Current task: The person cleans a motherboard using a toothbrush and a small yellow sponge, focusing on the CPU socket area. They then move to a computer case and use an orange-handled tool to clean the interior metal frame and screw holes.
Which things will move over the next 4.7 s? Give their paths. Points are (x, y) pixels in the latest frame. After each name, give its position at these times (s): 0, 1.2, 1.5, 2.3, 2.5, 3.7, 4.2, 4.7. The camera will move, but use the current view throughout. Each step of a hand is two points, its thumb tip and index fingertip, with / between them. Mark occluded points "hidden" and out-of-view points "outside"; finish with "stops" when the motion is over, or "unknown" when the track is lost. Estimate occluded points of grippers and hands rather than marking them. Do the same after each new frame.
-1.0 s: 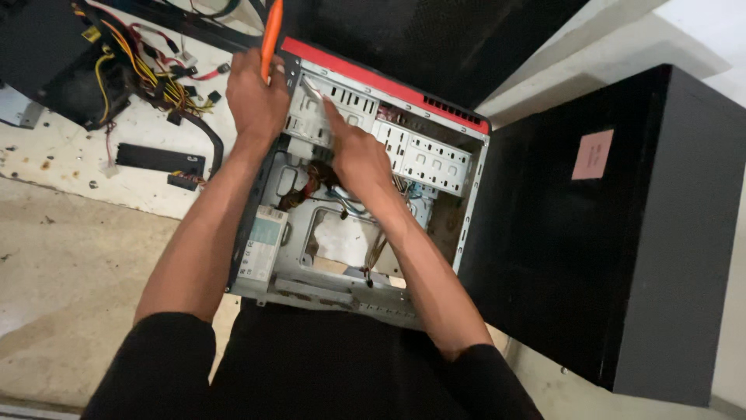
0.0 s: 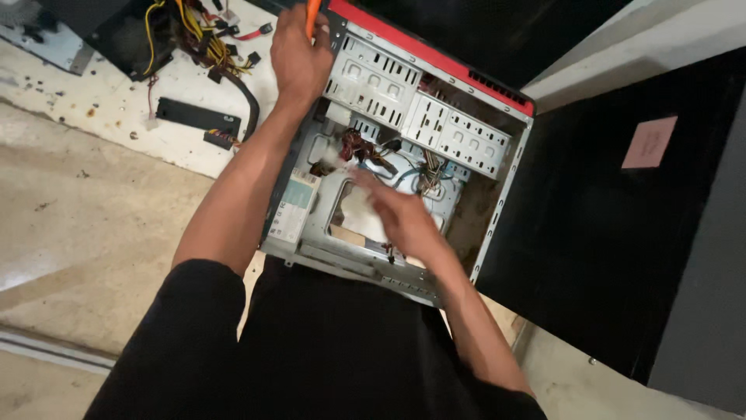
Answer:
open computer case with red front: (390, 161) (395, 159) (398, 158) (396, 164) (396, 161) (392, 163) (395, 168) (408, 179)
red and white toothbrush: (347, 168) (443, 176) (470, 155) (479, 171) (467, 168) (479, 266) (472, 264) (486, 265)
orange-handled tool: (312, 14) (314, 8) (314, 20) (327, 9) (315, 15) (239, 201) (257, 194) (259, 194)
left hand: (319, 29)/(320, 23) (318, 32)/(321, 25) (321, 27)/(319, 22) (325, 41)/(332, 30) (317, 43)/(323, 30) (273, 226)/(245, 195) (279, 224)/(249, 196) (283, 229)/(254, 212)
right hand: (381, 206)/(355, 170) (442, 198)/(450, 163) (465, 186)/(477, 155) (467, 210)/(483, 173) (458, 199)/(472, 169) (458, 284)/(471, 283) (463, 293)/(474, 288) (464, 287)/(484, 272)

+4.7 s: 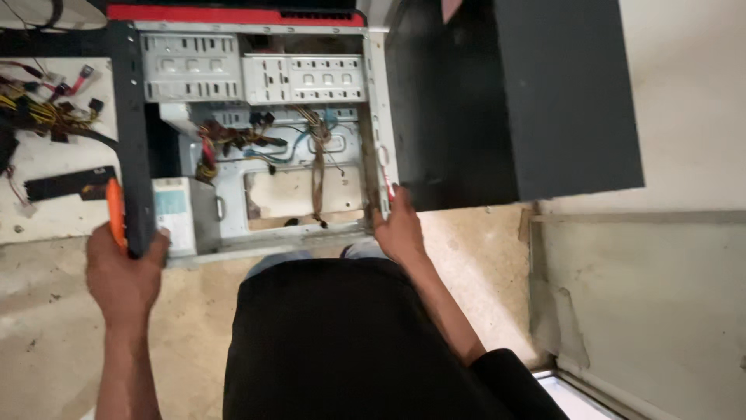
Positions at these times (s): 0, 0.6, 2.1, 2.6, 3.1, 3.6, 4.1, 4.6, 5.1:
open computer case with red front: (259, 134) (278, 163) (261, 138) (260, 134) (250, 159) (253, 134) (263, 164) (266, 163) (277, 171)
red and white toothbrush: (388, 181) (397, 190) (394, 184) (396, 181) (388, 194) (388, 173) (378, 205) (382, 196) (388, 194)
orange-handled tool: (117, 212) (116, 224) (159, 230) (153, 232) (158, 237) (153, 231) (158, 248) (151, 248) (145, 248)
left hand: (162, 235)/(125, 232) (160, 232)/(129, 253) (162, 234)/(188, 247) (156, 233)/(183, 247) (161, 249)/(182, 265) (160, 245)/(174, 266) (169, 260)/(177, 277) (178, 256)/(188, 265) (183, 270)/(193, 275)
right hand: (377, 211)/(392, 188) (387, 223)/(398, 211) (386, 213)/(391, 210) (386, 215)/(392, 214) (379, 226)/(388, 226) (383, 211)/(392, 204) (372, 239)/(386, 230) (371, 227)/(385, 222) (379, 224)/(388, 221)

